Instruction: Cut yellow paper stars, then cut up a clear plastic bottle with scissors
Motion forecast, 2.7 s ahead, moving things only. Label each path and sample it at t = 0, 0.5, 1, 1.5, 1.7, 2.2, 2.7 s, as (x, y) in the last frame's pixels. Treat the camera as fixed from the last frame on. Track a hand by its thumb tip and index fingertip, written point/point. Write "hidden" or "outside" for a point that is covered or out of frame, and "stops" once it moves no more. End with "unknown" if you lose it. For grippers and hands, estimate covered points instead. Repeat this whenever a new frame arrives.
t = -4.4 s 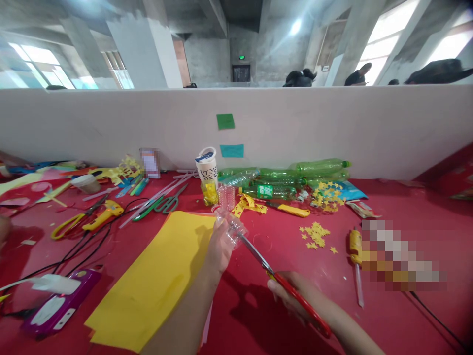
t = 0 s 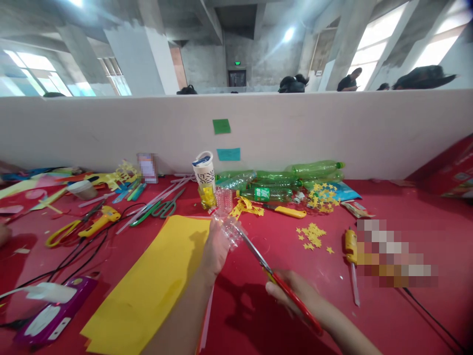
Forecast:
left hand: (218, 220)/(227, 215) (223, 224)/(222, 214) (225, 223)/(224, 218) (228, 225)/(226, 218) stops
right hand: (264, 284)/(279, 295) (265, 293)/(286, 296) (265, 279)/(276, 301) (263, 277)/(275, 300) (262, 276)/(275, 300) (257, 280)/(275, 303) (259, 276)/(271, 301)

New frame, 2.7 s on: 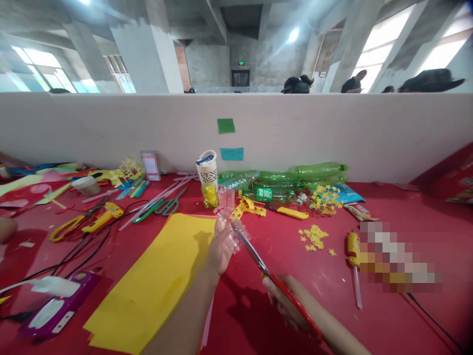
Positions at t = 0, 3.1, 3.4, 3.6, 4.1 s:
red-handled scissors: (273, 279) (276, 272) (275, 274) (283, 273) (279, 282)
clear plastic bottle top piece: (235, 232) (246, 236) (237, 232) (230, 229) (228, 227)
left hand: (232, 225)/(227, 215) (242, 234)/(236, 220) unknown
right hand: (262, 276)/(274, 301) (262, 269)/(275, 293) (266, 272)/(273, 298) (270, 283)/(289, 295) (266, 293)/(287, 301)

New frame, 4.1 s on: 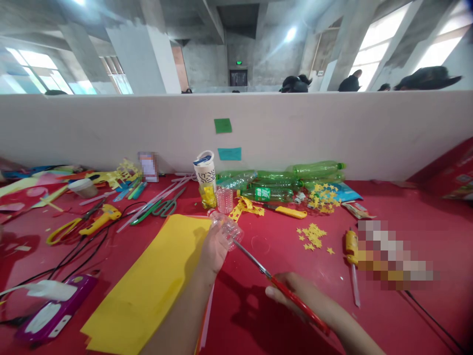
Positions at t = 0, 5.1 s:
red-handled scissors: (277, 282) (270, 274)
right hand: (264, 293)/(285, 301) (262, 272)/(271, 296)

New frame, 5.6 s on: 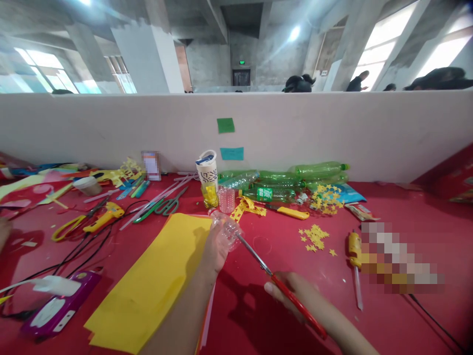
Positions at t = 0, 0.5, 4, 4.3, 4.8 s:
clear plastic bottle top piece: (227, 228) (229, 230) hidden hidden (245, 237)
right hand: (263, 289)/(283, 298) (263, 280)/(275, 301) (261, 270)/(270, 296) (260, 271)/(275, 296) (259, 268)/(272, 293)

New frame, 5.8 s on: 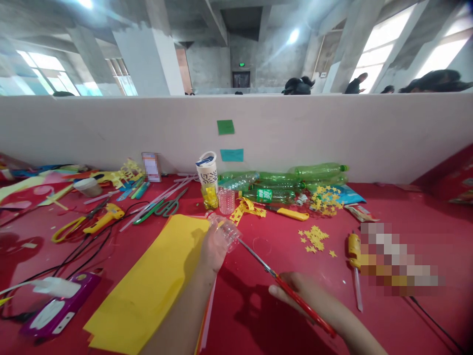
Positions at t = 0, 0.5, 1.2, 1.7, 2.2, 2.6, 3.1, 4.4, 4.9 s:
red-handled scissors: (280, 281) (279, 280) (275, 280) (270, 281) (269, 280) (270, 278) (271, 277) (274, 273) (274, 273)
clear plastic bottle top piece: (225, 230) (232, 232) (234, 233) (231, 233) (233, 234) (237, 235) (239, 237) hidden hidden
left hand: (218, 220)/(222, 220) (225, 223)/(228, 220) (227, 224)/(229, 222) (225, 224)/(223, 218) (228, 226)/(224, 214) (234, 228)/(228, 214) (231, 224)/(235, 221) unknown
right hand: (269, 294)/(293, 300) (266, 281)/(279, 301) (263, 278)/(275, 301) (257, 281)/(273, 305) (256, 279)/(272, 304) (258, 275)/(270, 302) (259, 274)/(270, 300) (262, 270)/(273, 297) (262, 271)/(274, 298)

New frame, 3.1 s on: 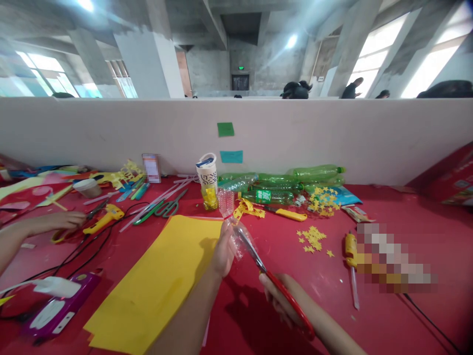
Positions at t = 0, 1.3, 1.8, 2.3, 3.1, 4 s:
clear plastic bottle top piece: (239, 237) hidden hidden (242, 237) hidden (230, 230)
right hand: (258, 272)/(269, 298) (261, 269)/(271, 295) (261, 269)/(273, 295) (259, 270)/(270, 296) (261, 284)/(276, 300) (257, 278)/(271, 302)

